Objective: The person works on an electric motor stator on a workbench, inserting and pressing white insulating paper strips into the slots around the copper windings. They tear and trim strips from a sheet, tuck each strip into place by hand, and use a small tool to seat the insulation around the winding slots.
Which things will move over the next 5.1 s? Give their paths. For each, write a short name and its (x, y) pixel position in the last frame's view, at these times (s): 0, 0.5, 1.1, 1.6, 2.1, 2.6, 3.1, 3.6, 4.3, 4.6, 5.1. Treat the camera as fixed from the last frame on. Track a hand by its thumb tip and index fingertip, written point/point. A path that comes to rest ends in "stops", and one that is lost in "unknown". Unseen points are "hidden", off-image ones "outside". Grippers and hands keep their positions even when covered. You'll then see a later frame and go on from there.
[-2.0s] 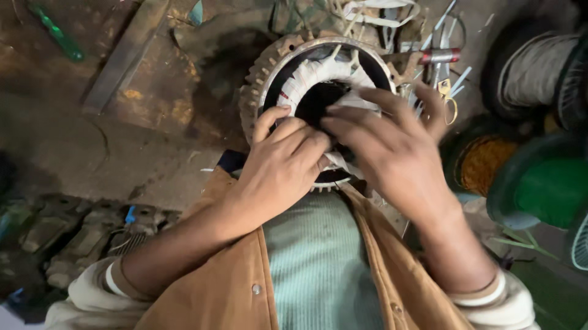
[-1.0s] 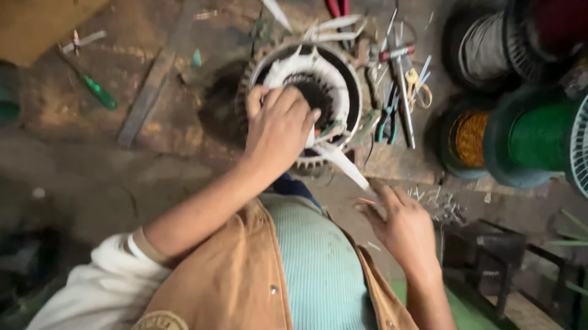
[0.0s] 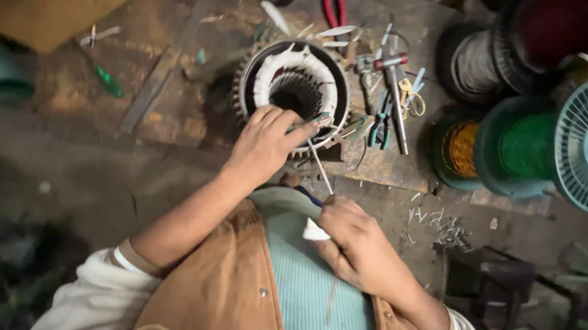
long white binding tape: (325, 183) (382, 202) (424, 207) (396, 243) (356, 284) (352, 319) (366, 253) (355, 207) (343, 157) (340, 160) (332, 153)
thin copper wire needle: (331, 298) (445, 220) (422, 229) (436, 291) outside outside (384, 288) (334, 192) hidden hidden hidden
left hand: (296, 138)/(314, 125) (367, 205)/(363, 189) (405, 255)/(415, 241) (380, 289)/(376, 274) (358, 289)/(353, 280) outside (298, 156)/(299, 156) (338, 155)/(332, 149) (349, 174)/(352, 167) (332, 176)/(334, 170) (310, 145)/(315, 132)
right hand: (314, 242)/(320, 231) (400, 227)/(385, 219) (424, 216)/(431, 209) (422, 276)/(429, 271) (428, 329)/(418, 321) outside outside (327, 201)/(332, 178) (340, 165)/(336, 151) (336, 170)/(329, 148) (338, 151)/(337, 143)

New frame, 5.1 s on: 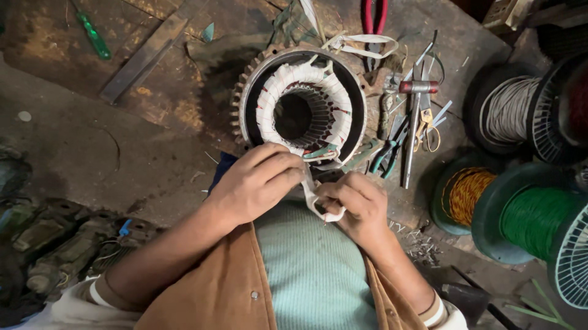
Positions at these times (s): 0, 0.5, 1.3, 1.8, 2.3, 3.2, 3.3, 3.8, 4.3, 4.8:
long white binding tape: (314, 202) (326, 152) (313, 154) (338, 135) (321, 131) (313, 150) (312, 151) (321, 151) (309, 142) (334, 202)
thin copper wire needle: hidden hidden hidden (347, 97) (331, 118) hidden hidden hidden hidden hidden
left hand: (291, 188)/(300, 177) (297, 166)/(298, 152) (302, 157)/(312, 145) (306, 152)/(307, 148) (296, 141)/(289, 156) (304, 151)/(300, 138) (305, 152)/(300, 140) (312, 154)/(302, 144) (312, 154)/(304, 140) (307, 154)/(306, 129)
right hand: (323, 196)/(323, 190) (334, 160)/(336, 144) (338, 155)/(324, 130) (380, 115)/(375, 101) (338, 133)/(325, 117) (302, 126)/(289, 119) (308, 128)/(296, 129) (321, 191)/(320, 176) (338, 215)/(337, 216) (348, 253)/(364, 256)

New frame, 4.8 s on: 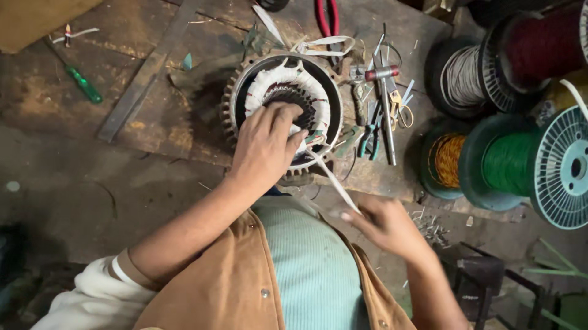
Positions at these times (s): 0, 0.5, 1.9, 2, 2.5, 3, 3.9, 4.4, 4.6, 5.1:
electric motor stator with white-wrapped windings: (285, 110) (285, 110) (285, 110) (285, 110) (285, 110) (285, 110) (285, 110) (285, 110) (295, 103) (307, 110)
long white binding tape: (335, 182) (329, 185) (299, 184) (295, 183) (292, 185) (288, 188) (290, 190) (286, 184) (284, 181) (267, 170)
thin copper wire needle: hidden hidden (315, 165) (312, 160) (314, 168) (317, 176) (304, 174) hidden hidden hidden
red-headed mallet with metal handle: (384, 99) (384, 99) (395, 91) (403, 88) (385, 139) (335, 93) (341, 74) (388, 80) (425, 128) (425, 128)
left hand: (304, 136)/(299, 113) (325, 141)/(314, 132) (256, 156)/(272, 154) (258, 158)/(266, 153) (266, 160)/(275, 159) (267, 157)/(275, 156) (267, 164)/(274, 164) (261, 157)/(250, 157) (261, 151)/(240, 140) (263, 121)/(255, 112)
right hand: (359, 223)/(373, 223) (349, 202)/(332, 204) (402, 105)/(404, 85) (419, 118)/(414, 91) (409, 153)/(387, 137) (378, 115)/(379, 127) (395, 101)/(375, 77) (397, 104)/(397, 80) (374, 62)/(368, 42) (376, 101)/(368, 94)

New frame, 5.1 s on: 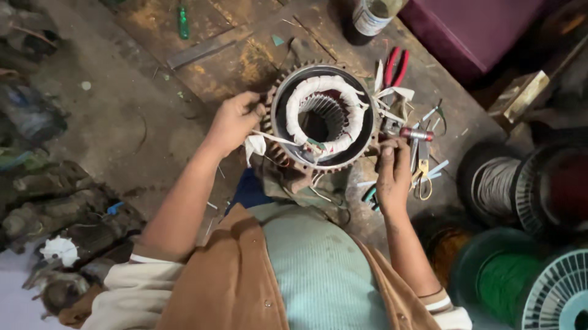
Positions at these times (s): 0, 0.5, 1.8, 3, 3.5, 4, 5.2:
long white binding tape: (257, 141) (304, 183) (284, 175) (313, 153) (329, 196) (369, 209) (316, 137)
left hand: (276, 96)/(275, 89) (317, 231)/(320, 228) (270, 169)/(283, 160) (300, 144)/(312, 131) (288, 148)/(292, 144) (280, 145)/(284, 141) (307, 130)/(301, 131)
right hand: (387, 142)/(385, 136) (325, 170)/(307, 176) (279, 192)/(289, 181) (321, 163)/(327, 144) (372, 261)/(392, 247) (381, 246)/(399, 225) (359, 172)/(361, 152)

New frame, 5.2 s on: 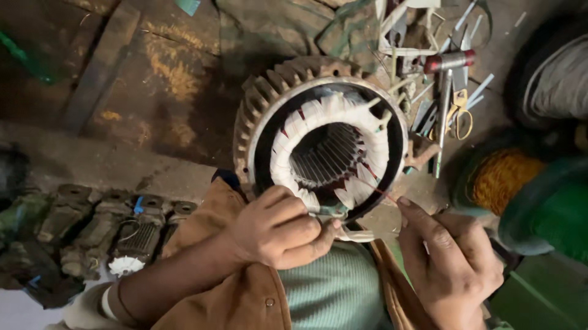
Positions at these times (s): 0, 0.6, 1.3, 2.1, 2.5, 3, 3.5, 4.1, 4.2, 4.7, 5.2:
long white binding tape: (354, 236) (347, 210) (345, 251) (394, 260) (372, 280) (366, 306) (313, 221) (302, 218) (301, 219) (300, 221) (296, 216)
thin copper wire needle: (379, 188) hidden hidden (431, 296) (368, 326) hidden hidden hidden hidden hidden hidden
red-headed mallet with metal handle: (446, 92) (446, 92) (446, 92) (446, 92) (446, 92) (446, 92) (450, 88) (401, 196) (490, 250) (380, 159) (536, 117)
left hand: (335, 223)/(329, 232) (331, 217)/(331, 203) (341, 220)/(337, 198) (345, 231)/(332, 216) (349, 214)/(329, 212) (338, 263)/(343, 259) (270, 204)/(286, 220) (279, 201)/(293, 206) (280, 200)/(290, 209) (278, 202)/(287, 216) (274, 207)/(278, 217)
right hand: (412, 224)/(412, 211) (353, 169)/(342, 154) (380, 263)/(377, 257) (421, 263)/(391, 265) (368, 295)/(364, 282) (379, 322)/(370, 300) (446, 141)/(463, 118) (423, 260)/(417, 239) (455, 276)/(461, 253) (450, 231)/(431, 200) (498, 200)/(532, 167)

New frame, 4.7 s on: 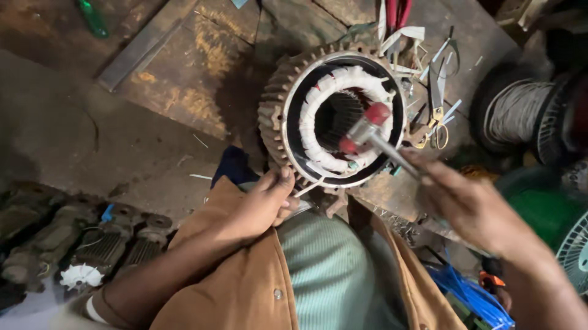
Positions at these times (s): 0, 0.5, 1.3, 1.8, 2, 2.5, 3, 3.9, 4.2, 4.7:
long white binding tape: (307, 189) (301, 191) (341, 193) (358, 189) (350, 212) (360, 211) (355, 196) (308, 182) (353, 201) (359, 149)
red-headed mallet with metal handle: (379, 140) (497, 109) (419, 143) stops
left hand: (290, 168)/(294, 185) (282, 178)/(283, 191) (338, 221)/(332, 212) (356, 235)/(348, 217) (341, 199)/(343, 182) (371, 206)/(373, 202) (348, 178)/(346, 169) (291, 130)/(305, 120) (349, 160)/(374, 155) (362, 126)/(353, 133)
right hand: (439, 193)/(423, 167) (474, 174)/(497, 144) (376, 199)/(369, 192) (382, 168)/(376, 177) (368, 203)/(369, 204) (358, 220)/(360, 211) (348, 218)/(358, 212) (315, 248)/(324, 233) (341, 238)/(349, 232) (357, 185)/(374, 174)

